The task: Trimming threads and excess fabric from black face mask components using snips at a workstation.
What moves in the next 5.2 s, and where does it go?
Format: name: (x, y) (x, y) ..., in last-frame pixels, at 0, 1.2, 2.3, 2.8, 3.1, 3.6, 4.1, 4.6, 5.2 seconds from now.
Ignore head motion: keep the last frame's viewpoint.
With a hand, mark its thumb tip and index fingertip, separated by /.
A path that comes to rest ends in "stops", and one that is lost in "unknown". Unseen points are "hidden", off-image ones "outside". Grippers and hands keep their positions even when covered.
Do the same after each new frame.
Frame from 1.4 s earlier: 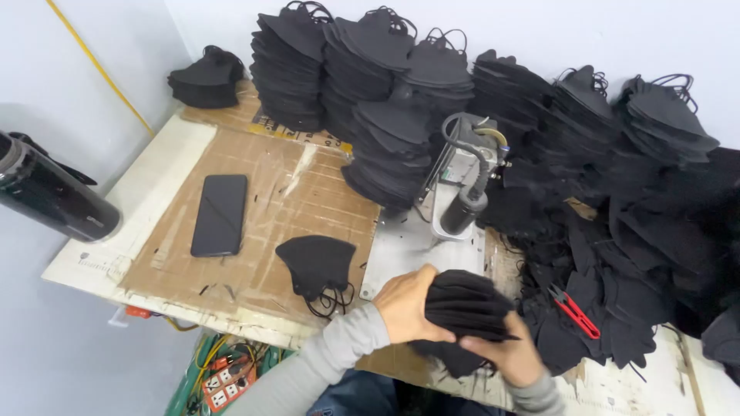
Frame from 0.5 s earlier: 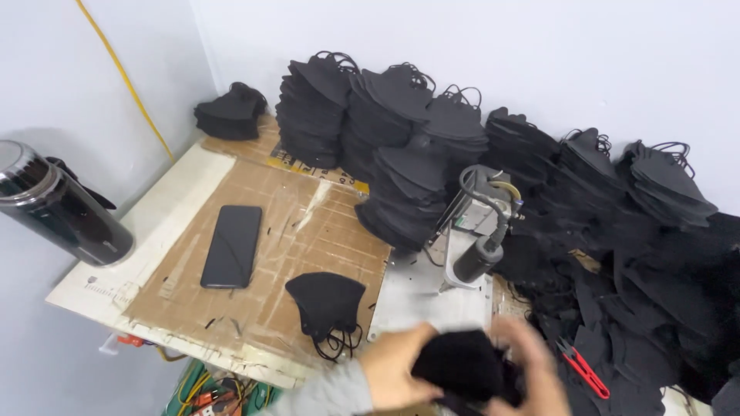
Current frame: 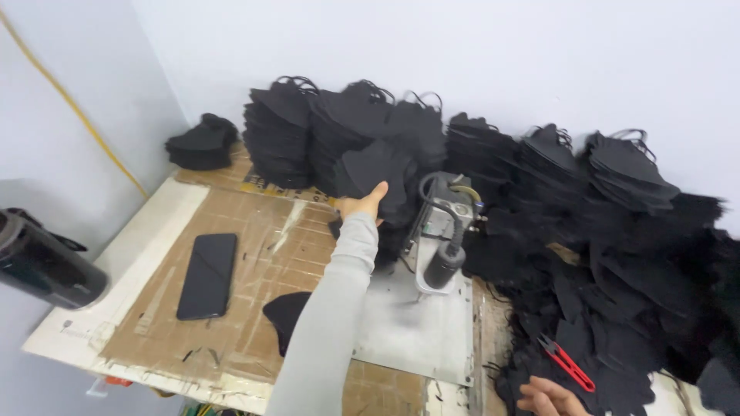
stack of black masks: (376, 173) (413, 195) stops
red thread snips: (568, 364) outside outside outside outside outside outside outside outside
black face mask: hidden hidden outside outside (510, 410) (528, 357) (522, 345) outside outside
left hand: (388, 181)/(354, 198) (452, 405)/(447, 368) (469, 400)/(466, 373) outside/(479, 387) (489, 371)/(474, 341) (499, 352)/(493, 356) (491, 342)/(487, 343) outside outside
right hand: (542, 391)/(542, 384) outside outside outside outside outside/(542, 401) outside/(565, 396) outside outside

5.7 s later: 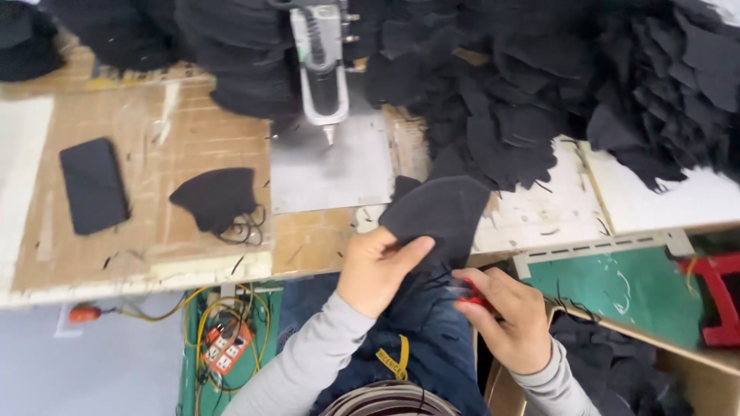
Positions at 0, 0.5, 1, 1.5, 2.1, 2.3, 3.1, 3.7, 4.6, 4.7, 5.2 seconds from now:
red thread snips: (469, 292) (442, 274) (471, 271) (486, 267) (455, 216) (456, 217) (430, 262) (464, 265) (510, 248) (497, 236) (468, 228)
black face mask: (439, 217) (431, 209) (403, 214) (378, 214) (323, 202) (323, 202) (323, 202) (323, 202) (323, 202) (323, 202) hidden
black face mask: hidden hidden hidden hidden (418, 224) (425, 227) (427, 201) (399, 200) (379, 255) (375, 232) (327, 213)
black face mask: hidden hidden hidden hidden hidden hidden hidden (428, 224) (428, 224) (428, 224) (415, 210)
left hand: (425, 245)/(427, 221) (424, 242)/(423, 230) (390, 230)/(398, 208) (358, 230)/(363, 219) (370, 244)/(371, 225) (432, 248)/(417, 210) (411, 220)/(411, 227) (389, 212)/(392, 198) (399, 261)/(393, 246) (358, 239)/(356, 225) (433, 264)/(411, 217)
right hand: (462, 306)/(461, 275) (435, 284)/(440, 253) (468, 281)/(468, 249) (479, 274)/(477, 251) (440, 225)/(455, 216) (441, 220)/(445, 217) (425, 272)/(427, 241) (462, 275)/(460, 248) (494, 260)/(494, 241) (479, 235)/(490, 222) (448, 234)/(464, 231)

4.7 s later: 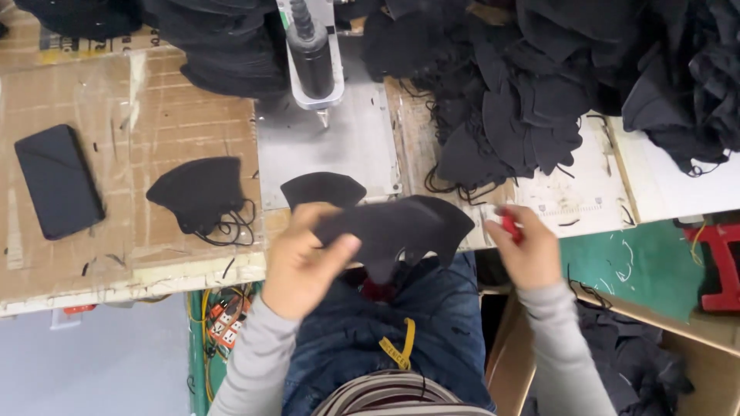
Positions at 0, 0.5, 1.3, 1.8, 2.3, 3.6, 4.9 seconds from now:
red thread snips: (509, 225) (476, 216) (453, 270) (453, 275) (478, 270) (537, 187) (473, 242)
black face mask: (376, 233) (319, 210) (319, 210) (319, 210) (319, 210) hidden hidden
black face mask: (447, 225) (422, 210) (432, 209) (435, 210) (408, 214) (322, 214) (322, 214)
black face mask: hidden hidden hidden hidden hidden (471, 177) (447, 182)
left hand: (356, 243)/(353, 226) (440, 264)/(414, 211) (421, 232)/(426, 240) (425, 242)/(429, 228) (394, 226)/(403, 205) (425, 211)/(422, 176) (438, 196)/(422, 216)
right hand: (489, 226)/(500, 210) (453, 223)/(471, 219) (447, 281)/(451, 249) (446, 286)/(452, 252) (474, 279)/(476, 245) (510, 190)/(524, 185) (438, 239)/(459, 195)

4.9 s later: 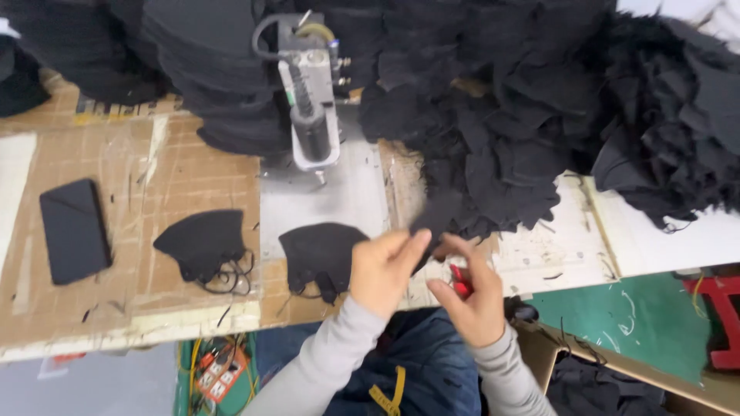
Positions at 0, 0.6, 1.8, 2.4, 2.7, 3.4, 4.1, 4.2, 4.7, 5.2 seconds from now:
red thread snips: (460, 281) (499, 261) (468, 300) (493, 305) (485, 312) (472, 312) (430, 310) (401, 300) (509, 232) (514, 262)
black face mask: (434, 225) (462, 251) (456, 234) (428, 247) (423, 249) (420, 253) (393, 266) (361, 252) (321, 257) (316, 254)
left hand: (425, 239)/(412, 257) (433, 278)/(432, 262) (437, 262)/(440, 236) (411, 264)/(419, 235) (409, 264)/(416, 239) (404, 269)/(415, 245) (371, 293)/(374, 268) (344, 275)/(344, 259) (308, 273)/(306, 258) (370, 267)/(365, 237)
right hand: (427, 279)/(446, 237) (469, 260)/(467, 245) (462, 309)/(466, 277) (487, 314)/(488, 283) (477, 323)/(478, 289) (463, 321)/(467, 286) (407, 317)/(400, 309) (382, 314)/(371, 313) (507, 233)/(513, 222) (489, 266)/(490, 257)

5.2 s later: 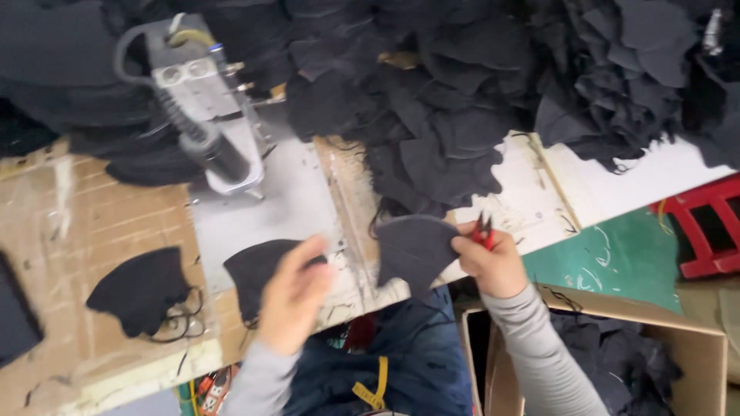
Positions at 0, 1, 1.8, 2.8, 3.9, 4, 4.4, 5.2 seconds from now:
red thread snips: (483, 236) (461, 280) (510, 219) (463, 206) (454, 206) (450, 219) (493, 225) (449, 241)
black face mask: (416, 248) (365, 220) (139, 294) stops
black face mask: hidden hidden hidden (437, 177) (284, 273) (285, 277) (266, 278) hidden
black face mask: hidden hidden hidden hidden (463, 168) (459, 177) (422, 245) (289, 280)
left hand: (329, 275)/(320, 244) (333, 240)/(329, 257) (140, 288)/(71, 283) (268, 289)/(222, 263) (271, 276)/(268, 259) (272, 278)/(264, 257) (353, 246)/(341, 214) (274, 282)/(239, 257)
right hand: (459, 245)/(459, 235) (451, 300)/(444, 295) (494, 212)/(503, 197) (450, 209)/(465, 188) (452, 211)/(459, 191) (453, 221)/(452, 205) (469, 233)/(465, 228) (443, 238)/(451, 225)

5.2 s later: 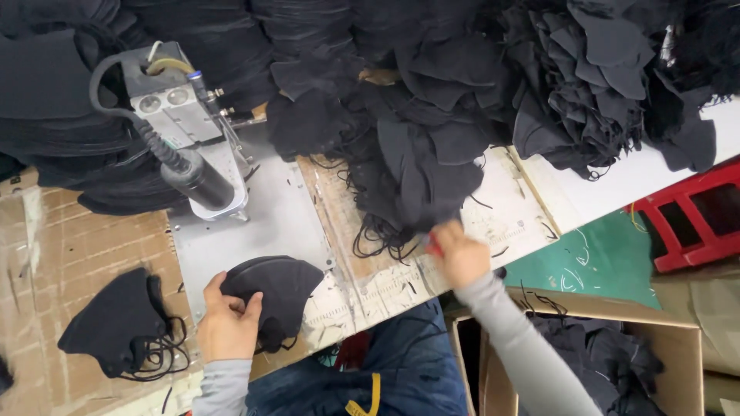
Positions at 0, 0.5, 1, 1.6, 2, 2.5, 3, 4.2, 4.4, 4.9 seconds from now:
red thread snips: (434, 246) (436, 215) (552, 166) (469, 201) (436, 192) (409, 282) (386, 298) (417, 316) (414, 320) (431, 205)
black face mask: (274, 295) (261, 287) (261, 287) (261, 287) (261, 287) (261, 287) (261, 287) (261, 287) (261, 287) hidden
black face mask: hidden (453, 190) (482, 189) (439, 249) (395, 230) (369, 228) (358, 253) (354, 275) (360, 279) (265, 287)
black face mask: hidden hidden hidden hidden hidden hidden (388, 225) (388, 225) (388, 225) (399, 214)
left hand: (259, 297)/(220, 274) (239, 304)/(196, 287) (285, 286)/(283, 268) (419, 244)/(405, 241) (361, 237)/(353, 239) (345, 245)/(340, 250) (354, 268)/(350, 272) (339, 287)/(342, 259) (343, 292)/(348, 265) (240, 305)/(187, 287)
right hand: (428, 244)/(435, 231) (427, 218)/(446, 193) (526, 166)/(521, 162) (435, 215)/(421, 194) (418, 211)/(420, 202) (412, 290)/(400, 264) (386, 309)/(382, 278) (415, 331)/(409, 296) (416, 328)/(415, 298) (417, 215)/(435, 192)

